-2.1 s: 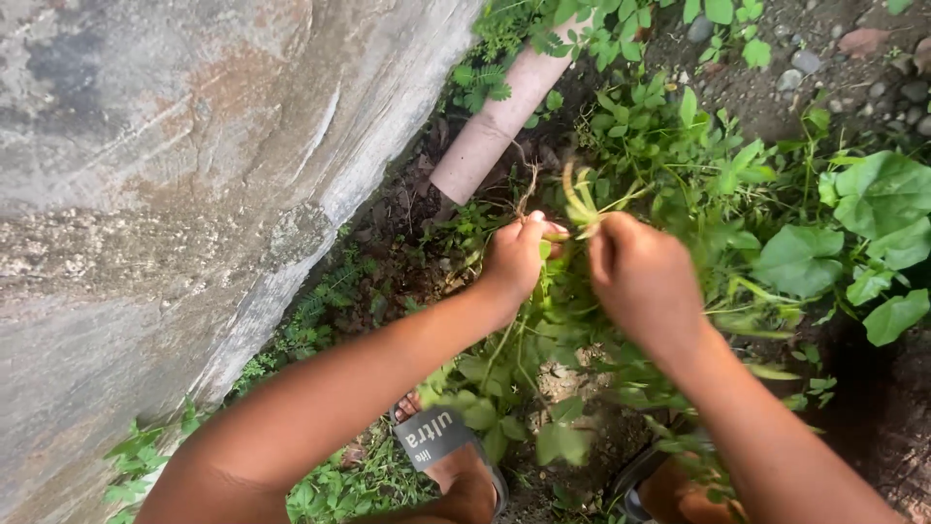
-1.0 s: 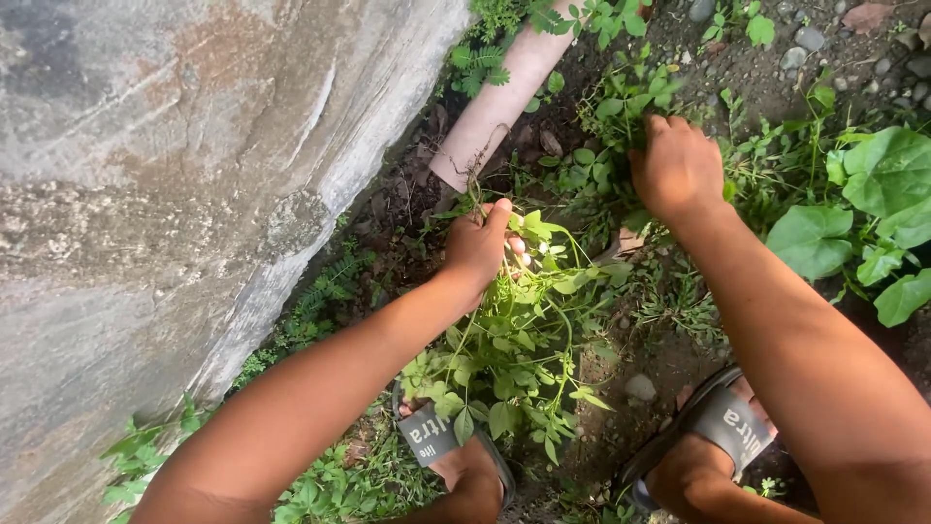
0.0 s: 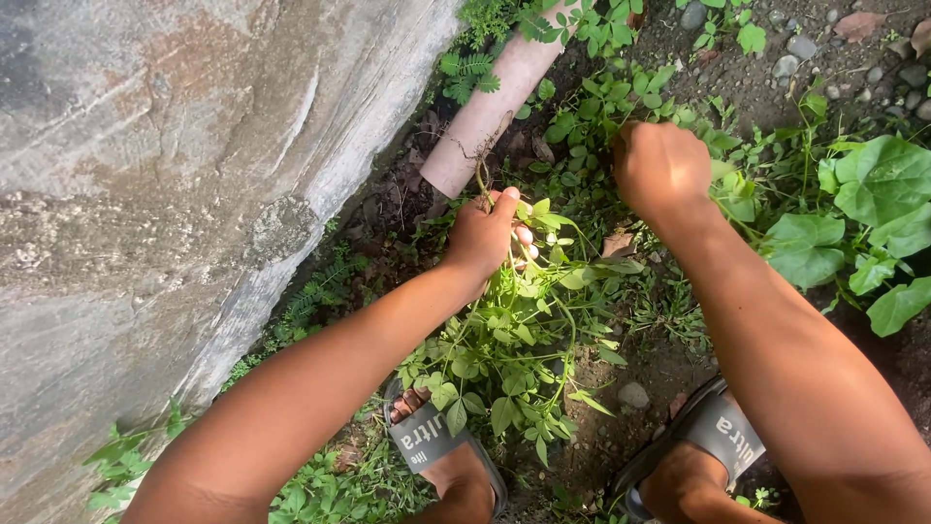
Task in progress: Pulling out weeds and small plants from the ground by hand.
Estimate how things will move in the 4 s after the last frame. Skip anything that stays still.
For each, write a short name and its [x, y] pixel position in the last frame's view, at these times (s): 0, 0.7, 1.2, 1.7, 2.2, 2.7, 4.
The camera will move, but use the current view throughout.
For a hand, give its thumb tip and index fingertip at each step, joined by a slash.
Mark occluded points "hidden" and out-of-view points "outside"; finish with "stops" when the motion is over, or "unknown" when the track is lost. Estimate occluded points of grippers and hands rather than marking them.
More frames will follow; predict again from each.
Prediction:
bunch of leafy weeds: [509, 320] [504, 346] [517, 335] [519, 325] [520, 329] [530, 348] [524, 332]
small leafy weed: [626, 114] [568, 275] hidden hidden hidden hidden hidden
left hand: [515, 190]/[522, 208] [544, 218]/[551, 234] [524, 220]/[525, 239] [525, 220]/[525, 238] [522, 222]/[519, 238] [538, 216]/[547, 231] [531, 225]/[545, 241]
right hand: [618, 139]/[627, 151] [550, 269]/[548, 249] [568, 129]/[570, 90] [590, 119]/[616, 90] [608, 110]/[613, 117] [550, 252]/[549, 227] [710, 138]/[726, 124]

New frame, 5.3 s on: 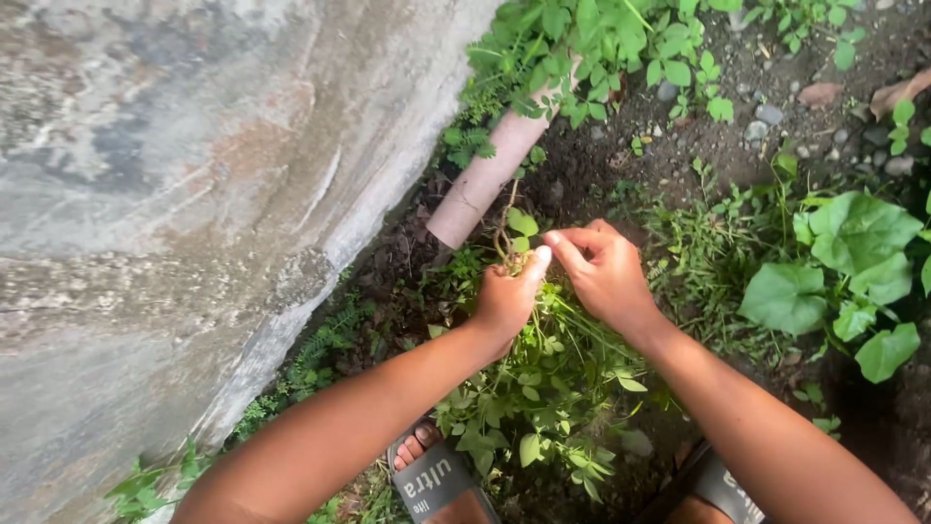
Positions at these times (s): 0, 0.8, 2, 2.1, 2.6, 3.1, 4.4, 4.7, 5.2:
bunch of leafy weeds: [535, 371] [515, 355] [516, 353] [521, 355] [528, 351] [522, 352] [527, 347] [523, 343] [521, 341]
slender weed with root: [575, 80] [546, 80] [556, 247] [545, 260] hidden hidden hidden hidden hidden
tall bushy weed: [640, 32] [640, 32] [640, 32] [640, 32] [640, 32] outside outside outside outside
left hand: [543, 255]/[545, 271] [522, 258]/[522, 262] [517, 243]/[517, 243] [521, 234]/[530, 237] [519, 238]/[521, 243] [527, 247]/[512, 270] [521, 244]/[509, 266] [517, 242]/[514, 253] [514, 243]/[509, 258]
right hand: [554, 240]/[555, 244] [517, 135]/[541, 115] [559, 230]/[539, 215] [557, 265]/[527, 245] [560, 213]/[535, 199] [585, 58]/[586, 23] [585, 50]/[577, 26] outside outside

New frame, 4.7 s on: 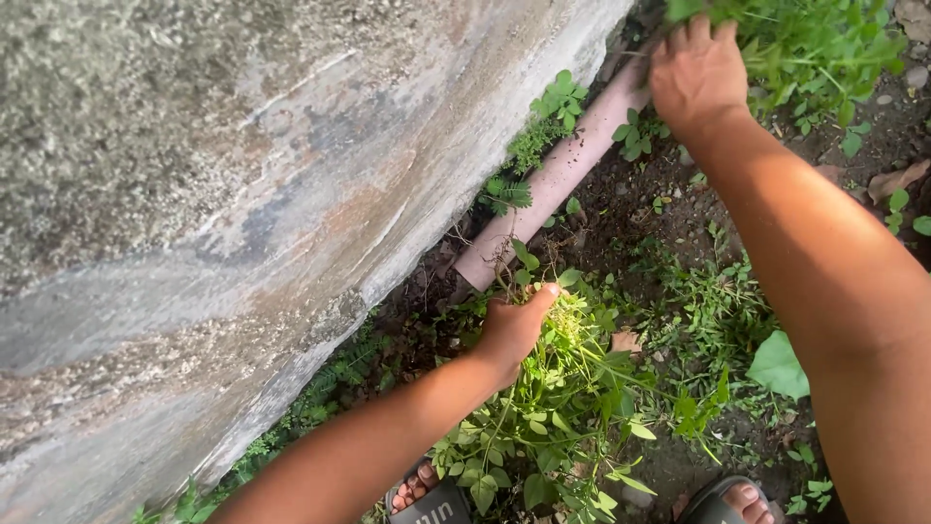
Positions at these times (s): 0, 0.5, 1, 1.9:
bunch of leafy weeds: [553, 393] [550, 390] [547, 398] [666, 421]
tall bushy weed: [793, 44] [797, 42] [789, 59] outside
left hand: [552, 290]/[547, 301] [548, 290]/[543, 305] [545, 291]/[535, 312] [694, 270]/[640, 277]
right hand: [664, 65]/[673, 35] [674, 65]/[690, 49] [669, 59]/[691, 73] [858, 229]/[832, 229]

